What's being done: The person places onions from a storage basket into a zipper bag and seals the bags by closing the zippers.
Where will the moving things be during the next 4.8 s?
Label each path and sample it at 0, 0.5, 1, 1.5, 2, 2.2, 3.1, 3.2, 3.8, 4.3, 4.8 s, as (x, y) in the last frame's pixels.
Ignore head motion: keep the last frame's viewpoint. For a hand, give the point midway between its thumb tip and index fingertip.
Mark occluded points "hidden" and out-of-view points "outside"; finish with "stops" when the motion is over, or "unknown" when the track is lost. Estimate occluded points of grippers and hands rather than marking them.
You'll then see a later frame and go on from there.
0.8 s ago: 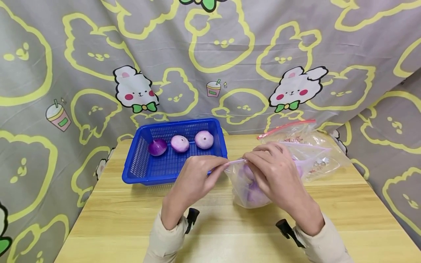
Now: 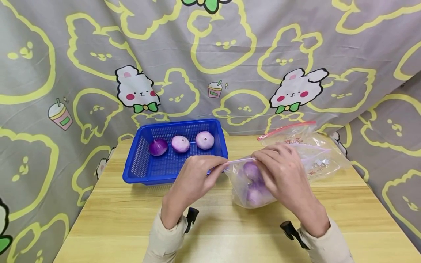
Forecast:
clear bag of onions with lilac zipper: (266, 177) (266, 178) (266, 179) (266, 178) (266, 179) (266, 179) (262, 173) (263, 172) (265, 168) (262, 168) (260, 166)
left hand: (228, 166) (228, 166) (227, 166) (227, 166) (227, 166) (226, 165) (215, 159) (215, 159) (212, 157) (207, 156) (204, 157)
right hand: (255, 161) (260, 160) (266, 159) (273, 159) (281, 159) (283, 158) (292, 152) (294, 152) (306, 148) (303, 147) (310, 139)

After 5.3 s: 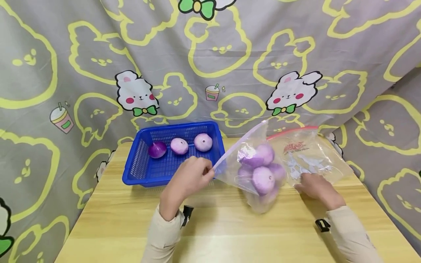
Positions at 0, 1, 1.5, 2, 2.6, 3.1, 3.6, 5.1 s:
clear bag of onions with lilac zipper: (253, 167) (283, 165) (287, 156) stops
clear printed bag with red zipper: (307, 155) (317, 133) (264, 148) (235, 158) (233, 161) (237, 153) (242, 149) (241, 175)
left hand: (210, 175) (259, 202) (219, 151) (215, 152) (240, 179) (212, 156) (229, 172) (212, 173)
right hand: (300, 186) (339, 159) (305, 172) (275, 172) (245, 165) (269, 166) (260, 159) (268, 170)

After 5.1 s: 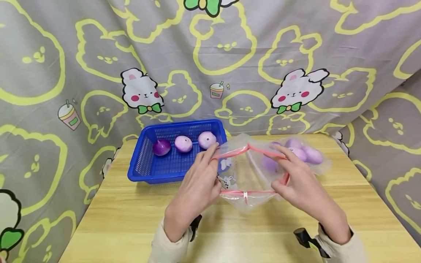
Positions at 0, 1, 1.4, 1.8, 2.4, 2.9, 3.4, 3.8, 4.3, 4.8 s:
clear printed bag with red zipper: (247, 172) (246, 177) (248, 178) (247, 175) (242, 165) (235, 164) (232, 166) (233, 167) stops
left hand: (217, 171) (220, 174) (227, 177) (228, 190) (218, 175) (211, 168) (182, 139) (177, 141) (170, 146) (163, 145)
right hand: (273, 168) (264, 170) (260, 178) (260, 173) (260, 164) (252, 163) (248, 163) (247, 167) stops

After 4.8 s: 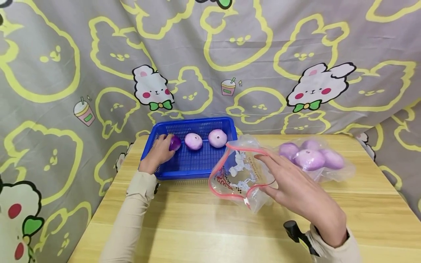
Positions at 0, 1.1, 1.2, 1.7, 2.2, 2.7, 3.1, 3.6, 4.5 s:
dark purple onion: (173, 143) (177, 145) (177, 145) (178, 148) (176, 152) (178, 152) (182, 153) (186, 148) (215, 157)
left hand: (173, 143) (175, 144) (175, 146) (178, 148) (174, 149) (176, 150) (179, 153) (185, 149) (210, 164)

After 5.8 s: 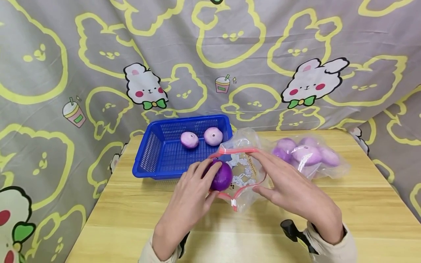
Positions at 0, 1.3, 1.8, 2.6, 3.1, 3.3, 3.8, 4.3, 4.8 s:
clear printed bag with red zipper: (243, 169) (243, 168) (244, 167) (244, 168) (242, 168) (241, 170) (237, 173) (241, 179) (245, 181)
dark purple onion: (219, 176) (245, 177) (252, 176) (251, 176) (252, 175) (252, 176) (254, 177) (257, 177) (261, 178)
left hand: (221, 178) (222, 196) (223, 187) (227, 189) (226, 187) (221, 183) (208, 183) (218, 180) (218, 174)
right hand: (250, 170) (260, 164) (258, 163) (255, 163) (255, 164) (253, 166) (249, 170) (253, 173) (261, 171)

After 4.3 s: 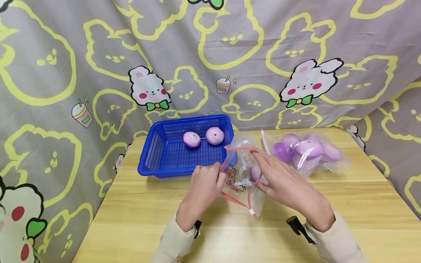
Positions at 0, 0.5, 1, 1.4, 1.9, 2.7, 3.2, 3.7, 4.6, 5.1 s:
pale purple onion: (191, 140) (191, 140) (191, 140) (193, 139) (193, 138) (199, 146) (196, 149) (191, 148) (207, 155) (223, 167)
left hand: (221, 175) (221, 170) (199, 146) (194, 141) (193, 141) (196, 151) (196, 151) (191, 148) (205, 158) (223, 170)
right hand: (254, 168) (261, 166) (263, 165) (262, 166) (261, 166) (261, 168) (264, 169) (264, 169) (263, 168) (259, 168)

